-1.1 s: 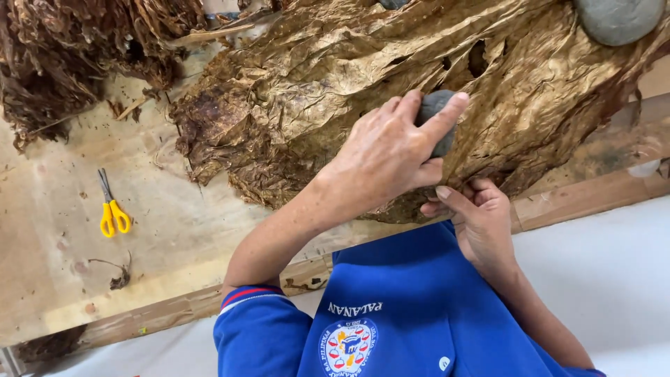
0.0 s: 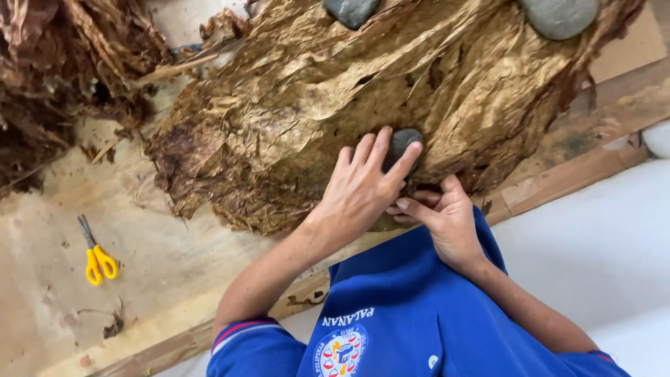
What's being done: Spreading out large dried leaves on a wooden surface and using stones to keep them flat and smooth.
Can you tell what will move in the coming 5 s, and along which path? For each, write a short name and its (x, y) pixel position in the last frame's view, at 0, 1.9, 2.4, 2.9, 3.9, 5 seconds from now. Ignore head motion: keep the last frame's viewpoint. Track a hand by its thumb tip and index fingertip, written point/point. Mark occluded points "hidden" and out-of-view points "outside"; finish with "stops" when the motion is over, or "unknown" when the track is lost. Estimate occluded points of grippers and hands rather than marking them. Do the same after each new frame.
dark oval stone: (402, 151) (379, 167) stops
broad golden dried leaf: (403, 94) (329, 108) (359, 97) (384, 88) stops
left hand: (384, 178)/(415, 143) (459, 196)/(463, 195) unknown

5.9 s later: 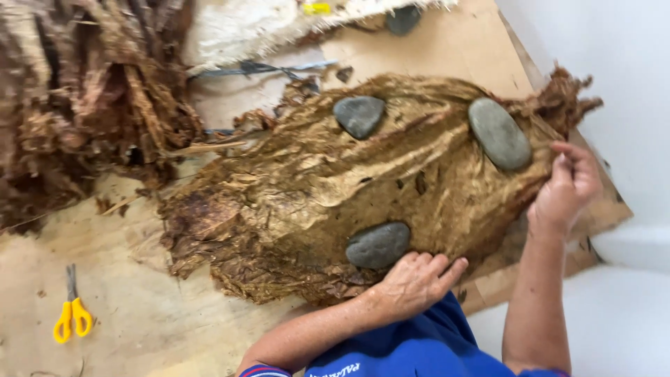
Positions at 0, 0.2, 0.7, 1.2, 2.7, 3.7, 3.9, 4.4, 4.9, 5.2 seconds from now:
left hand: (446, 278)/(463, 260) (443, 277)/(462, 259) (437, 271)/(462, 249) (442, 271)/(459, 252) (351, 152)/(339, 146) (326, 112)/(319, 119) (325, 111)/(319, 116) (308, 98)/(301, 99) (358, 126)/(376, 100) (354, 122)/(358, 89)
right hand: (558, 160)/(558, 147) (561, 158)/(560, 140) (557, 163)/(557, 143) (552, 165)/(554, 146) (405, 149)/(402, 130) (382, 97)/(384, 98) (380, 94)/(386, 100) (382, 116)/(384, 117) (382, 103)/(382, 97) (384, 103)/(384, 96)

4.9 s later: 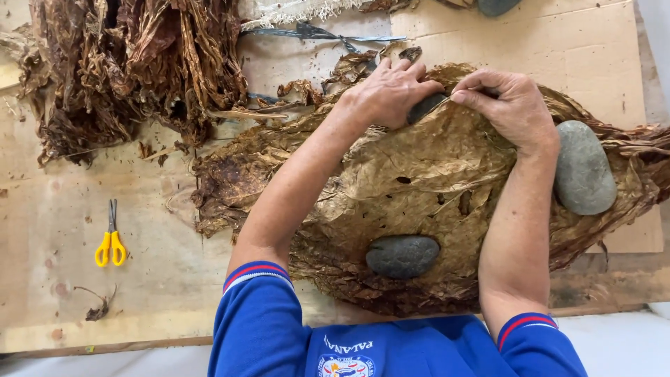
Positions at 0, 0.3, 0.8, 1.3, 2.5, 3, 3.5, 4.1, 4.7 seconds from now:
gray triangular stone: (424, 106) (421, 94) (387, 99) (402, 108) (442, 115) (427, 119) stops
broad golden dried leaf: (424, 183) (424, 184) (428, 181) (426, 176) (425, 177) (428, 172) (433, 176) stops
left hand: (415, 116)/(444, 90) (412, 111)/(426, 74) (393, 110)/(415, 90) (409, 139)/(406, 102) (453, 150)/(448, 96) (427, 114)/(421, 83) (354, 98)/(345, 100) (324, 127)/(317, 137) (286, 138)/(282, 136)
right hand: (451, 99)/(454, 92) (454, 100)/(457, 91) (461, 91)/(463, 83) (477, 127)/(477, 110) (482, 88)/(495, 87) (486, 88)/(498, 86) (493, 72)/(502, 68) (343, 200)/(337, 137) (337, 197)/(335, 136)

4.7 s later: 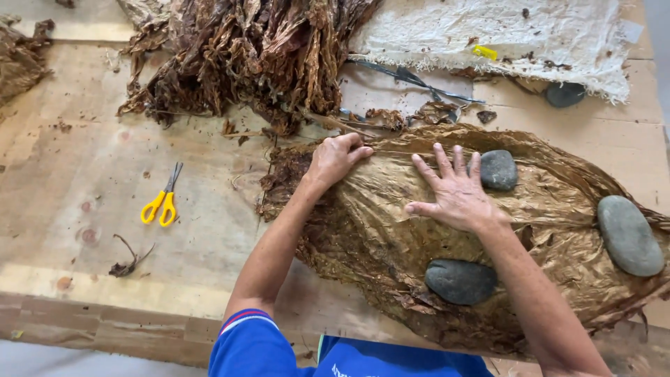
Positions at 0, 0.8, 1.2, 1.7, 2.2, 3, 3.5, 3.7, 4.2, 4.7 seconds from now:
broad golden dried leaf: (497, 218) (496, 220) (490, 221) (486, 221) (483, 219) stops
left hand: (371, 152)/(363, 150) (340, 162)/(334, 165) (332, 168)/(328, 168) (329, 163)/(324, 164) (357, 226)/(372, 219) (396, 218)/(401, 178) (427, 204)/(433, 172) (426, 206)/(436, 165) (378, 198)/(380, 158) (403, 238)/(398, 177)
right hand: (406, 213)/(416, 161) (366, 216)/(371, 159) (377, 205)/(378, 165) (375, 252)/(380, 247) (372, 252)/(378, 247) (364, 265)/(366, 257) (343, 294)/(348, 244) (344, 295)/(347, 248) (343, 298)/(344, 248) (467, 284)/(460, 266)

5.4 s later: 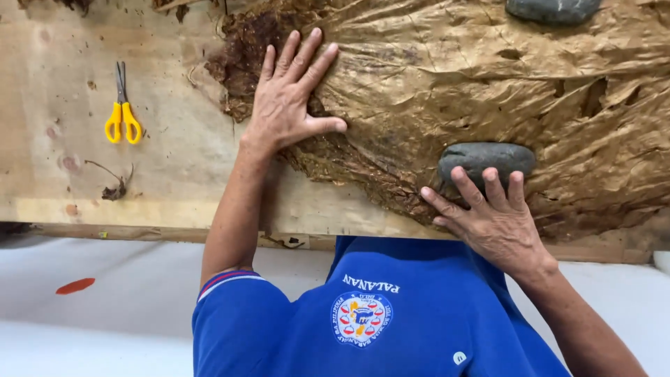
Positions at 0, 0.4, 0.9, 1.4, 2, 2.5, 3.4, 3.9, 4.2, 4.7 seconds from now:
dark oval stone: (486, 167) (486, 167) (486, 167) (473, 171) (444, 148) (306, 55) (320, 52) stops
left hand: (346, 131)/(333, 48) (403, 142)/(385, 44) (351, 83)/(313, 9) (363, 47)/outside (317, 30)/outside (305, 23)/outside outside outside outside outside
right hand: (434, 219)/(421, 193) (427, 228)/(419, 197) (456, 204)/(471, 153) (459, 199)/(476, 148) (436, 186)/(440, 116) (323, 77)/(271, 45) (495, 182)/(540, 117) (489, 175)/(535, 115) (487, 181)/(538, 115) (493, 192)/(546, 117)

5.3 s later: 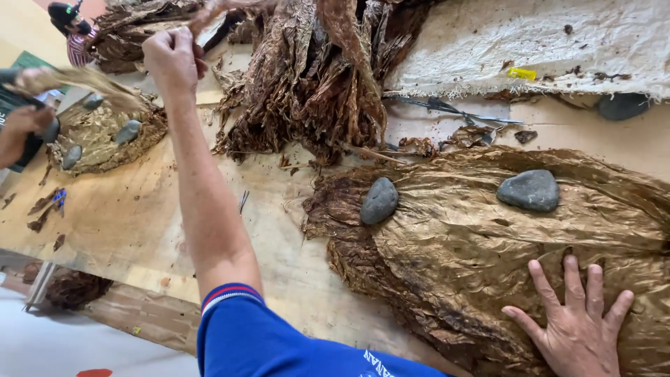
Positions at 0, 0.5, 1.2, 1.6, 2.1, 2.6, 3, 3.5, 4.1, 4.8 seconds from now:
long folded reddish-brown dried leaf: (236, 5) (188, 10) (306, 146) (322, 163) (355, 194) (375, 251) (409, 260) (416, 252) (431, 266) (486, 282)
left hand: (181, 30)/(190, 40) (72, 12)/(94, 13) (364, 253)/(361, 212) (388, 278)/(398, 257) (289, 143)/(297, 141) (173, 225)/(195, 253) (370, 249)/(377, 250) (352, 259)/(309, 234) (279, 245)/(294, 212) (465, 254)/(459, 259)
right hand: (509, 321)/(534, 266) (509, 319)/(534, 266) (417, 260)/(445, 192) (429, 225)/(422, 205) (425, 286)/(425, 256) (478, 256)/(478, 262) (500, 264)/(500, 268) (497, 253)/(481, 246) (577, 297)/(549, 273) (602, 307)/(580, 280)

